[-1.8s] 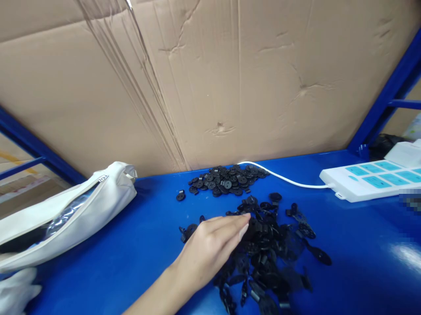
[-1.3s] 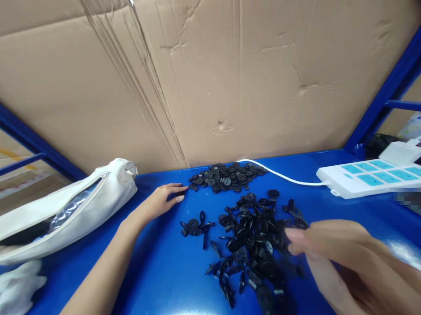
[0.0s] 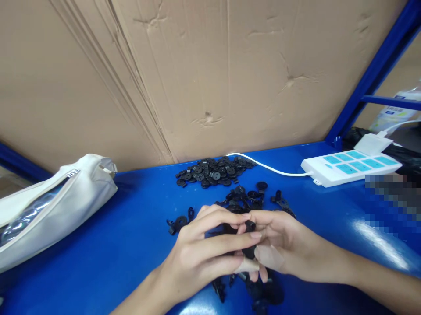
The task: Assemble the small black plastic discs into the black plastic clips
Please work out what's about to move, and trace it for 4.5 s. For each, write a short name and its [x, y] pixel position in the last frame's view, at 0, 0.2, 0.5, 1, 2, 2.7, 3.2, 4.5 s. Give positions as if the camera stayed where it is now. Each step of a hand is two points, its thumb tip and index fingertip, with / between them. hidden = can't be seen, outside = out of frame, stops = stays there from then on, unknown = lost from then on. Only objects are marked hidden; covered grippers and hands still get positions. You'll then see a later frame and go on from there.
black plastic round clip: [249, 251] [253, 254] [252, 256] [255, 241] hidden hidden hidden hidden
black plastic round clip: hidden hidden hidden hidden hidden [204, 198] hidden [254, 244]
left hand: [253, 266]/[260, 241] [257, 271]/[262, 243] [256, 272]/[261, 246] [258, 260]/[260, 227] [198, 190]/[203, 177] [206, 200]/[210, 196] [204, 195]/[209, 194] [258, 261]/[264, 239]
right hand: [253, 257]/[237, 248] [260, 259]/[241, 253] [261, 264]/[238, 252] [256, 261]/[242, 244] [260, 218]/[247, 195] [257, 224]/[244, 221] [258, 221]/[244, 218] [261, 263]/[237, 251]

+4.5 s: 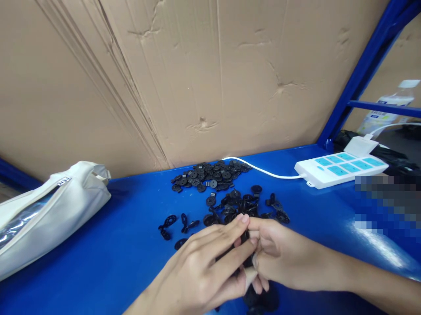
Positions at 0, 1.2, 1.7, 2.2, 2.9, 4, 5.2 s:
black plastic round clip: hidden hidden [204, 207] [203, 213] [239, 235] [254, 261] hidden
left hand: [251, 267]/[257, 243] [202, 210]/[215, 204] [205, 210]/[207, 208] [213, 215]/[215, 206] [238, 251]/[247, 229] [260, 278]/[262, 238] [243, 266]/[257, 235]
right hand: [254, 269]/[230, 257] [254, 228]/[241, 228] [253, 227]/[242, 231] [252, 225]/[241, 228] [233, 243]/[222, 240] [258, 272]/[237, 263] [250, 251]/[239, 252]

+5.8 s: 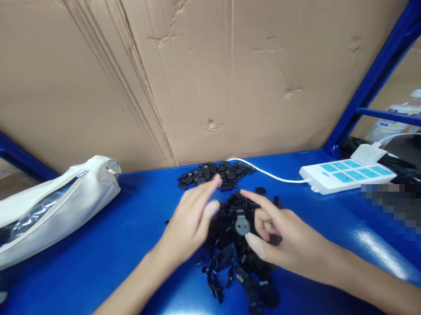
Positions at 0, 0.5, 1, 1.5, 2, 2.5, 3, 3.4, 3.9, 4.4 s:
black plastic round clip: hidden hidden [205, 200] [252, 239] [256, 242] [258, 239] [248, 219] hidden hidden hidden
black plastic round clip: hidden hidden hidden hidden hidden hidden hidden [197, 187] [204, 192] [247, 228]
left hand: [217, 206]/[223, 184] [207, 199]/[214, 191] [208, 202]/[209, 199] [250, 245]/[262, 230] [253, 250]/[265, 231] [249, 250]/[259, 226] [231, 224]/[242, 205] [198, 189]/[198, 183] [207, 197]/[210, 192] [247, 236]/[254, 220]
right hand: [249, 237]/[238, 197] [253, 226]/[241, 221] [254, 226]/[242, 225] [251, 233]/[231, 236] [251, 252]/[240, 233] [258, 252]/[239, 235] [251, 237]/[235, 219] [259, 217]/[245, 211] [255, 219]/[243, 218] [254, 237]/[232, 224]

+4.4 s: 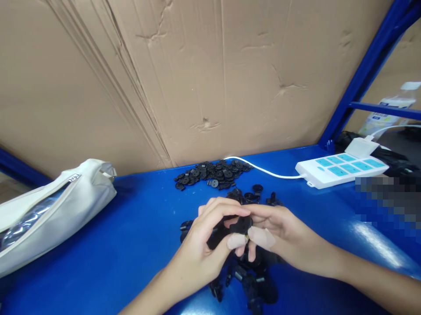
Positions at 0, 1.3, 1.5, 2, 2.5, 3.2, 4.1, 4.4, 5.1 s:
black plastic round clip: hidden hidden hidden hidden hidden [224, 197] [239, 227] [237, 226] [233, 223]
left hand: [242, 233]/[248, 217] [242, 238]/[260, 225] [240, 240]/[250, 215] [234, 233]/[246, 217] [215, 204]/[222, 188] [225, 219]/[216, 181] [237, 239]/[245, 206] [235, 234]/[243, 206] [221, 225]/[236, 196]
right hand: [248, 234]/[227, 223] [247, 231]/[250, 239] [250, 232]/[233, 237] [241, 236]/[220, 226] [242, 181]/[236, 178] [222, 202]/[221, 196] [243, 236]/[231, 231] [241, 234]/[232, 231] [232, 230]/[223, 229]

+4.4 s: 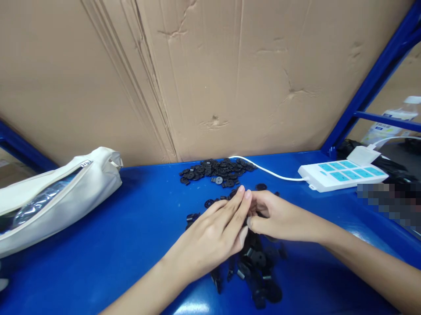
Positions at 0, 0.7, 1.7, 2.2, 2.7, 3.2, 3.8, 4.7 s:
black plastic round clip: hidden hidden hidden [238, 189] [242, 210] [240, 215] [252, 213] hidden
left hand: [242, 225]/[252, 199] [230, 215]/[246, 188] [208, 180]/[215, 179] [216, 188]/[225, 177] [251, 225]/[244, 184] [245, 228]/[249, 192] [237, 218]/[249, 195] [223, 257]/[223, 190]
right hand: [248, 225]/[239, 222] [240, 220]/[230, 220] [225, 183]/[228, 181] [243, 187]/[246, 196] [242, 202]/[233, 223] [244, 223]/[239, 228] [247, 215]/[256, 228] [239, 177]/[236, 176]

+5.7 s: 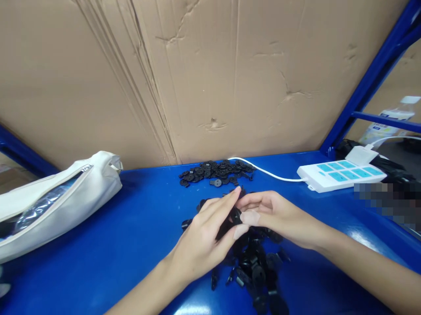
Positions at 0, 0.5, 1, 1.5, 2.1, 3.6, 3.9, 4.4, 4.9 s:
black plastic round clip: [235, 216] [247, 231] [244, 228] [241, 225] hidden hidden hidden hidden hidden
black plastic round clip: hidden hidden hidden hidden [258, 179] [242, 219] [249, 227] [241, 220] [234, 214]
left hand: [242, 227]/[244, 191] [251, 243]/[257, 203] [240, 236]/[255, 209] [225, 220]/[241, 198] [220, 201]/[222, 179] [240, 227]/[253, 203] [241, 233]/[253, 212] [240, 233]/[250, 213] [220, 202]/[228, 190]
right hand: [239, 219]/[233, 213] [252, 240]/[232, 226] [248, 235]/[235, 234] [245, 225]/[234, 226] [251, 182]/[249, 181] [245, 222]/[237, 215] [253, 234]/[252, 223] [250, 229]/[247, 221] [237, 181]/[230, 180]

